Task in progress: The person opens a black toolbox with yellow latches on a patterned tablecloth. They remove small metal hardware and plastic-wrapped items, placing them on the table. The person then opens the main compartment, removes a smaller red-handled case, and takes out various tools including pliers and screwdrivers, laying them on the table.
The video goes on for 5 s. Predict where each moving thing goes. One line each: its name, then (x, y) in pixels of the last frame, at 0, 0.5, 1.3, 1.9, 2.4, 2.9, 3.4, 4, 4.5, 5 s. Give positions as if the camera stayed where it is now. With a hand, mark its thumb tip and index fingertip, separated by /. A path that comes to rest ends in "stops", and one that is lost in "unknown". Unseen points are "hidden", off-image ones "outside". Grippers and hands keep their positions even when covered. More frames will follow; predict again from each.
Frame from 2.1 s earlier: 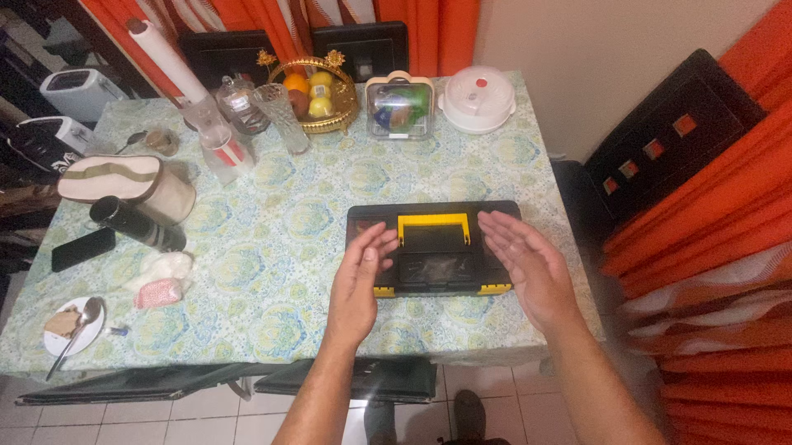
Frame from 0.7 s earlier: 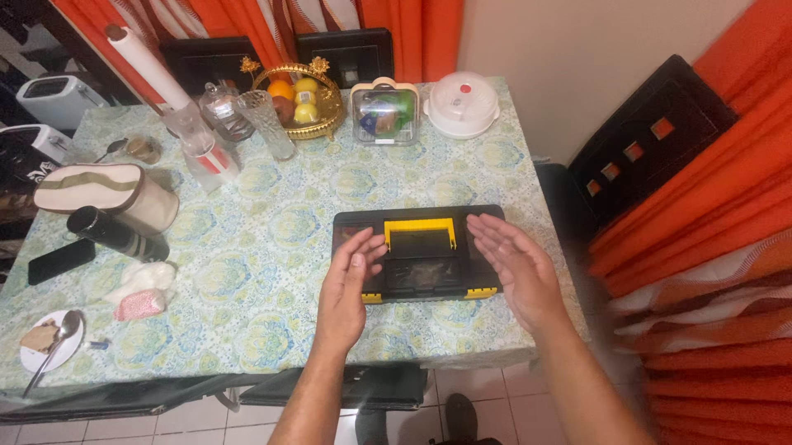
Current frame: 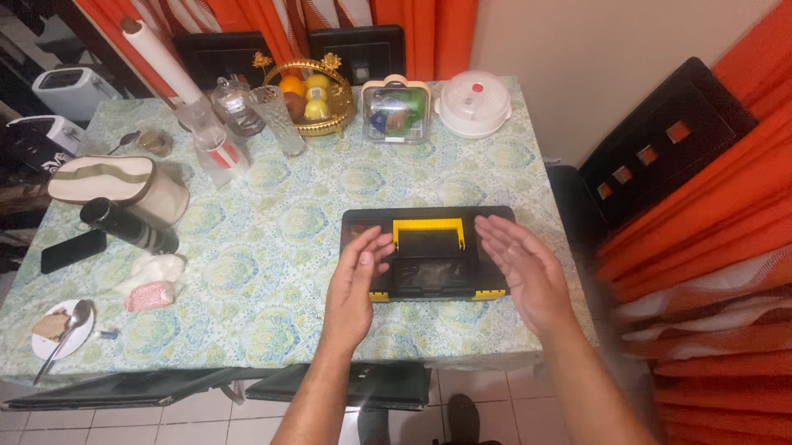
left hand: (366, 253)/(377, 230) (365, 252)/(377, 229) (366, 251)/(377, 228) (367, 252)/(377, 230) (371, 321)/(366, 318) (362, 300)/(370, 303) stops
right hand: (509, 246)/(490, 219) (508, 247)/(489, 220) (508, 248)/(489, 222) (504, 248)/(488, 225) (489, 311)/(482, 314) (507, 298)/(502, 303) (506, 300)/(500, 300) (445, 319)/(446, 309) (438, 310)/(437, 287) (440, 310)/(433, 284)

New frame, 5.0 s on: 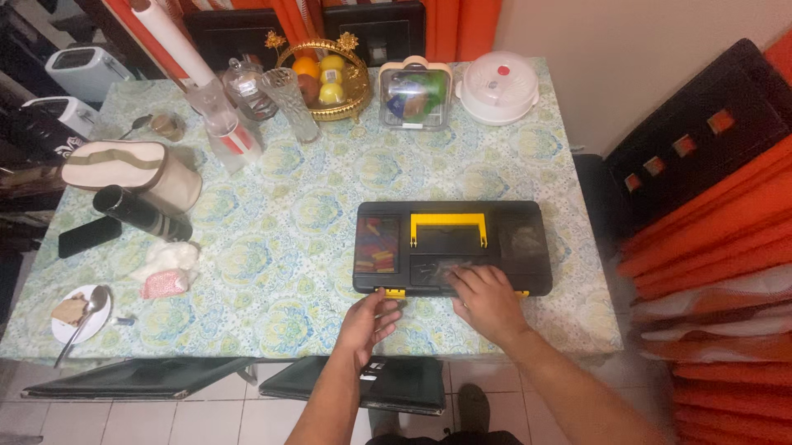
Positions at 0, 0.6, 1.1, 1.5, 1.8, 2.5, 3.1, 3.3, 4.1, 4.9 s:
black toolbox with yellow latches: (450, 248) (450, 248) (450, 248) (450, 248) (450, 248) (445, 248) (436, 226) (414, 210) (396, 202) (403, 205)
wide tinted compartment lid: (445, 271) (440, 271) (441, 273) (442, 247) (445, 240) (402, 201) stops
left hand: (380, 291)/(389, 296) (379, 293)/(388, 296) (379, 292)/(387, 296) (380, 291)/(387, 298) (380, 293)/(387, 300) (359, 262)/(339, 247) (364, 235)/(358, 227) (341, 218)/(335, 211) (322, 204)/(321, 195) (375, 233)/(382, 223)
right hand: (457, 302)/(450, 276) (450, 289)/(439, 262) (451, 285)/(439, 265) (456, 272)/(439, 257) (459, 242)/(454, 226) (522, 262)/(543, 244) (508, 230)/(511, 219) (489, 213)/(490, 201) (465, 205)/(470, 195) (397, 233)/(400, 214)

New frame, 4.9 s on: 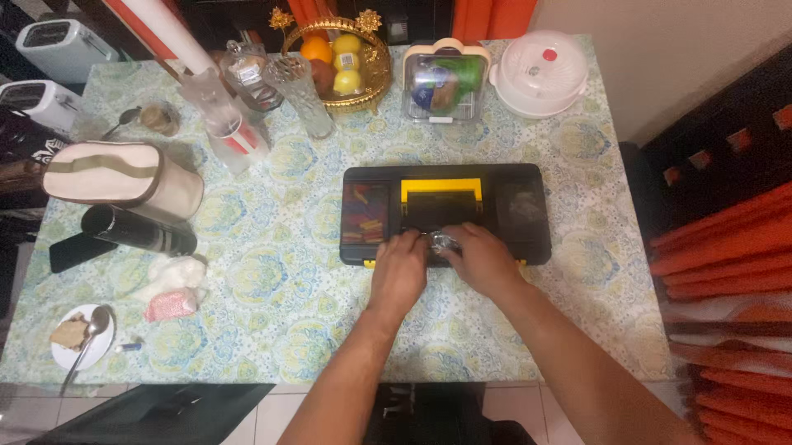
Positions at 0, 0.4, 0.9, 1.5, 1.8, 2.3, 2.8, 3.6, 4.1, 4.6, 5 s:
clear plastic packet with metal hardware: (442, 242) (438, 246) (439, 250) (435, 244) (436, 227) (542, 302) (535, 305) hidden hidden hidden hidden
left hand: (420, 254)/(426, 242) (420, 240)/(423, 237) (423, 250)/(421, 238) (436, 252)/(425, 251) (432, 228)/(429, 227) (537, 304)/(537, 299) (545, 295)/(545, 292) (460, 258)/(452, 235) (427, 253)/(429, 249) (444, 258)/(437, 251) (436, 258)/(433, 255)
right hand: (444, 252)/(446, 229) (449, 249)/(444, 243) (450, 253)/(446, 251) (448, 249)/(444, 249) (444, 229)/(438, 224) (557, 310)/(548, 299) (565, 305)/(564, 291) (479, 257)/(477, 240) (458, 259)/(453, 251) stops

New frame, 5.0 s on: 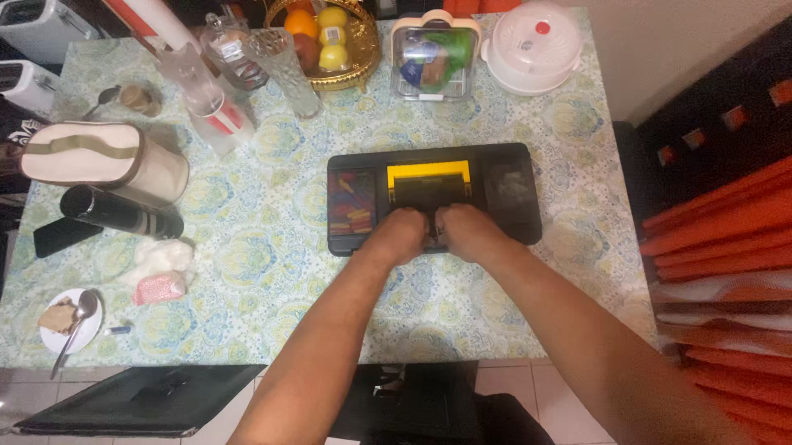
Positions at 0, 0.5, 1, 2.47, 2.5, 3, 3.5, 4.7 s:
handful of silver screws and bolts: (432, 231) (432, 230) (483, 215) (537, 295) stops
pair of silver screws: hidden hidden hidden (421, 224) (421, 224) (421, 224) (462, 234) hidden
left hand: (423, 240)/(419, 237) (428, 236)/(425, 234) (480, 218)/(483, 212) (522, 293)/(521, 285) (519, 292)/(518, 284) (400, 220)/(399, 216) (450, 234)/(448, 233) (435, 219)/(430, 200)
right hand: (447, 237)/(443, 228) (439, 237)/(439, 235) (498, 221)/(492, 212) (558, 293)/(557, 284) (557, 293)/(557, 284) (458, 251)/(456, 240) (480, 246)/(480, 236) (488, 224)/(493, 198)

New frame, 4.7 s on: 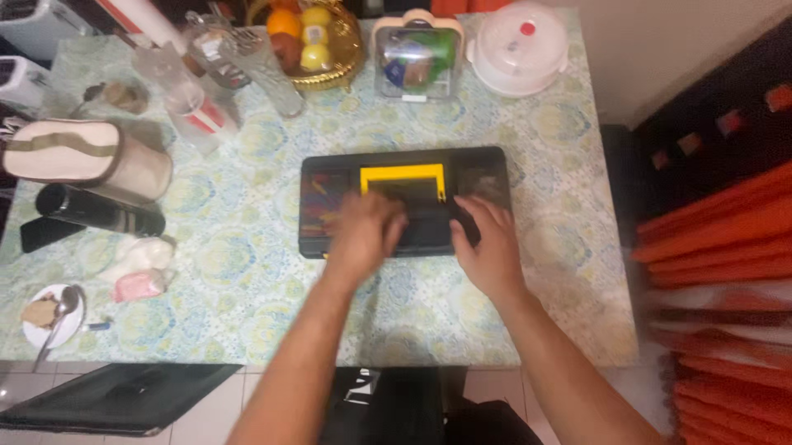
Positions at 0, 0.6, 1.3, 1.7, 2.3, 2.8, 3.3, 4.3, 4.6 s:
wide tinted compartment lid: (403, 198) (393, 227) stops
small tinted compartment lid: (484, 189) (484, 189) (481, 193) (478, 182) (438, 185) stops
small clear plastic bag: hidden hidden hidden hidden (482, 185) (473, 189) (557, 195) (552, 190) (550, 189)
left hand: (403, 220)/(398, 201) (397, 254)/(399, 239) (397, 258)/(402, 244) (396, 258)/(402, 244) (398, 258)/(403, 243) (398, 258)/(403, 243) (397, 257)/(402, 244) (486, 197)/(489, 168) (470, 178)/(466, 170)
right hand: (455, 225)/(459, 199) (483, 213)/(499, 188) (487, 202)/(501, 191) (491, 180)/(503, 178) (489, 201)/(497, 174) (471, 204)/(482, 173) (552, 193)/(559, 180) (495, 193)/(496, 168) (485, 173)/(481, 170)

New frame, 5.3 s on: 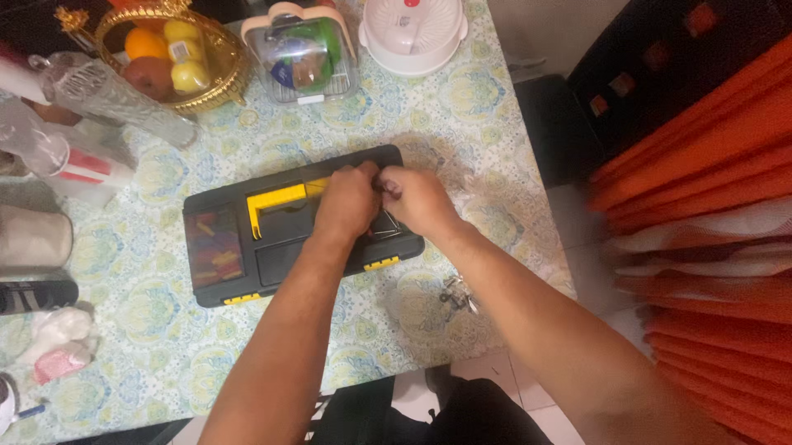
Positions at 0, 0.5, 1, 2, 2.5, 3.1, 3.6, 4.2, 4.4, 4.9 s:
handful of dark screws: (380, 188) (374, 179) (456, 172) (485, 193) stops
handful of brass hooks and screws: (376, 204) (376, 204) (376, 204) (376, 204) (382, 206) (389, 207) (388, 199) (497, 207) (496, 211) hidden
left hand: (377, 193)/(375, 183) (366, 185)/(365, 174) (442, 166)/(442, 162) (357, 180)/(361, 159) (350, 188)/(354, 170) (372, 205)/(373, 198) (374, 187)/(375, 189) (485, 195)/(482, 195) (485, 204)/(485, 201) (356, 177)/(354, 165)
right hand: (385, 199)/(382, 186) (377, 190)/(373, 174) (457, 178)/(457, 159) (424, 199)/(421, 173) (371, 216)/(364, 191) (390, 211)/(388, 205) (390, 195)/(387, 189) (492, 207)/(487, 200) (490, 213)/(486, 204) (430, 210)/(431, 184)

